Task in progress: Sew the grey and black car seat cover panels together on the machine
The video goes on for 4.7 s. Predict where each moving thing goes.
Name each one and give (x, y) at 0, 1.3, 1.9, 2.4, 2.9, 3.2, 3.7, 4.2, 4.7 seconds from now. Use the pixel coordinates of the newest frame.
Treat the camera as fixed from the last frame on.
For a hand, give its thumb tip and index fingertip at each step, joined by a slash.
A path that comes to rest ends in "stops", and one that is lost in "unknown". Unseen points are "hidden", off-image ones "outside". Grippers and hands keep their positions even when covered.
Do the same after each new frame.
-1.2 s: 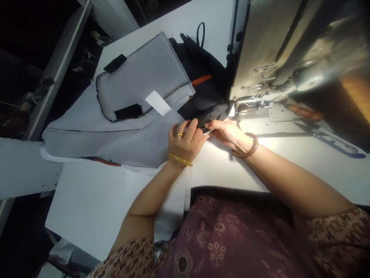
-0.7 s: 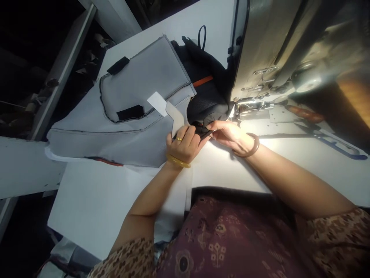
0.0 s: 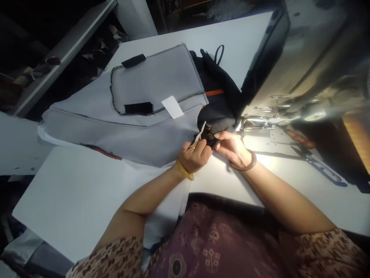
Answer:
grey and black car seat cover: (156, 107) (130, 108) (139, 107) (108, 113) (124, 152) (131, 147) (153, 154) (153, 162) (162, 154)
left hand: (209, 144)/(204, 152) (183, 101)/(186, 95) (128, 116)/(124, 112) (56, 124)/(78, 136) (146, 190)/(144, 193) (211, 122)/(209, 119) (210, 151)/(201, 154) (197, 154)/(185, 160) (211, 160)/(224, 157)
right hand: (215, 137)/(219, 131) (193, 126)/(196, 129) (157, 184)/(144, 173) unknown

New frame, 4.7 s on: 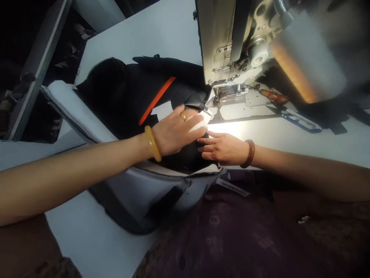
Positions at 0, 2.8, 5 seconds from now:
grey and black car seat cover: (139, 139) (142, 130) (137, 138)
right hand: (209, 155)/(204, 157) (212, 147)/(213, 151) unknown

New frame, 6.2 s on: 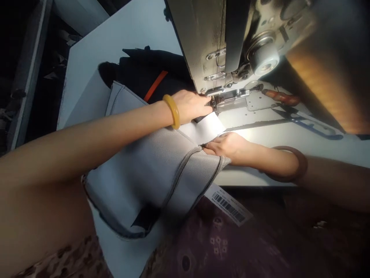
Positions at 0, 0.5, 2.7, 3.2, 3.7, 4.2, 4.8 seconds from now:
grey and black car seat cover: (138, 143) (133, 131) (142, 116) (140, 118) (139, 117) (140, 118) (144, 117)
left hand: (197, 110)/(202, 113) (187, 129)/(195, 131) (203, 109)/(203, 114) (203, 114)/(207, 116) (202, 109)/(203, 115) (203, 110)/(205, 117) (206, 112)/(209, 117)

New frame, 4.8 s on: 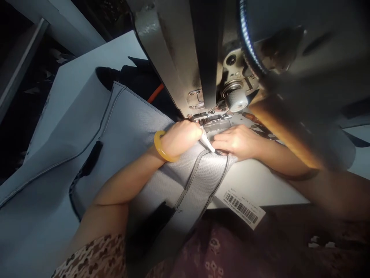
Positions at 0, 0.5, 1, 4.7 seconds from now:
grey and black car seat cover: (130, 139) (129, 141) (128, 139) (28, 187)
left hand: (193, 132)/(197, 136) (195, 132)/(200, 138) (197, 142)/(197, 145) unknown
right hand: (216, 147)/(218, 150) (213, 149)/(213, 154) (214, 148)/(215, 153) outside

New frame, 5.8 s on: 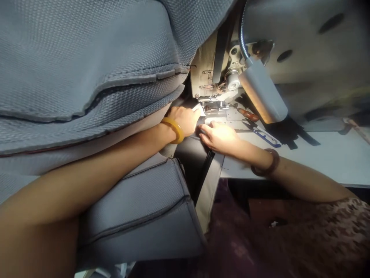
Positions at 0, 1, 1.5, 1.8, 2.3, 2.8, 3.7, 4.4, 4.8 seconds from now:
grey and black car seat cover: (124, 112) (133, 117) (131, 116) (133, 114) (137, 113) (132, 110) (140, 115) (134, 111) (135, 109)
left hand: (194, 119)/(195, 114) (197, 120)/(194, 124) (197, 121)/(196, 125) (199, 120)/(197, 124) (200, 121)/(197, 125) (198, 119)/(197, 121) (191, 121)/(200, 118) (196, 118)/(201, 117) (196, 120)/(200, 122)
right hand: (200, 134)/(202, 130) (207, 132)/(199, 130) (209, 129)/(203, 131) (210, 125)/(204, 127) unknown

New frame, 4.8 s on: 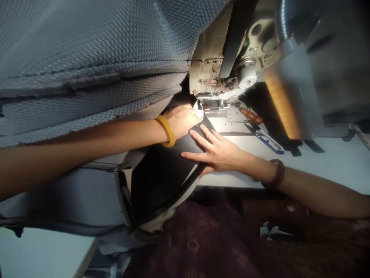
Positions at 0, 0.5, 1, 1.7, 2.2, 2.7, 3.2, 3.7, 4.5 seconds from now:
grey and black car seat cover: (116, 108) (108, 100) (99, 94) (102, 102) (81, 111) (80, 103) (89, 110) (83, 105) (52, 83)
left hand: (193, 121)/(196, 122) (194, 123)/(195, 123) (190, 125)/(194, 122) (191, 123)/(191, 122) (195, 121)/(193, 123) (197, 120)/(194, 122) (193, 115)/(197, 117) (192, 119)/(196, 123) (184, 34)/(178, 29)
right hand: (201, 177)/(183, 155) (188, 169)/(175, 146) (182, 164)/(173, 140) (182, 152)/(180, 131) (196, 140)/(191, 131) (197, 133)/(192, 129) (197, 136)/(193, 132) (200, 135)/(195, 130) (193, 138)/(197, 133)

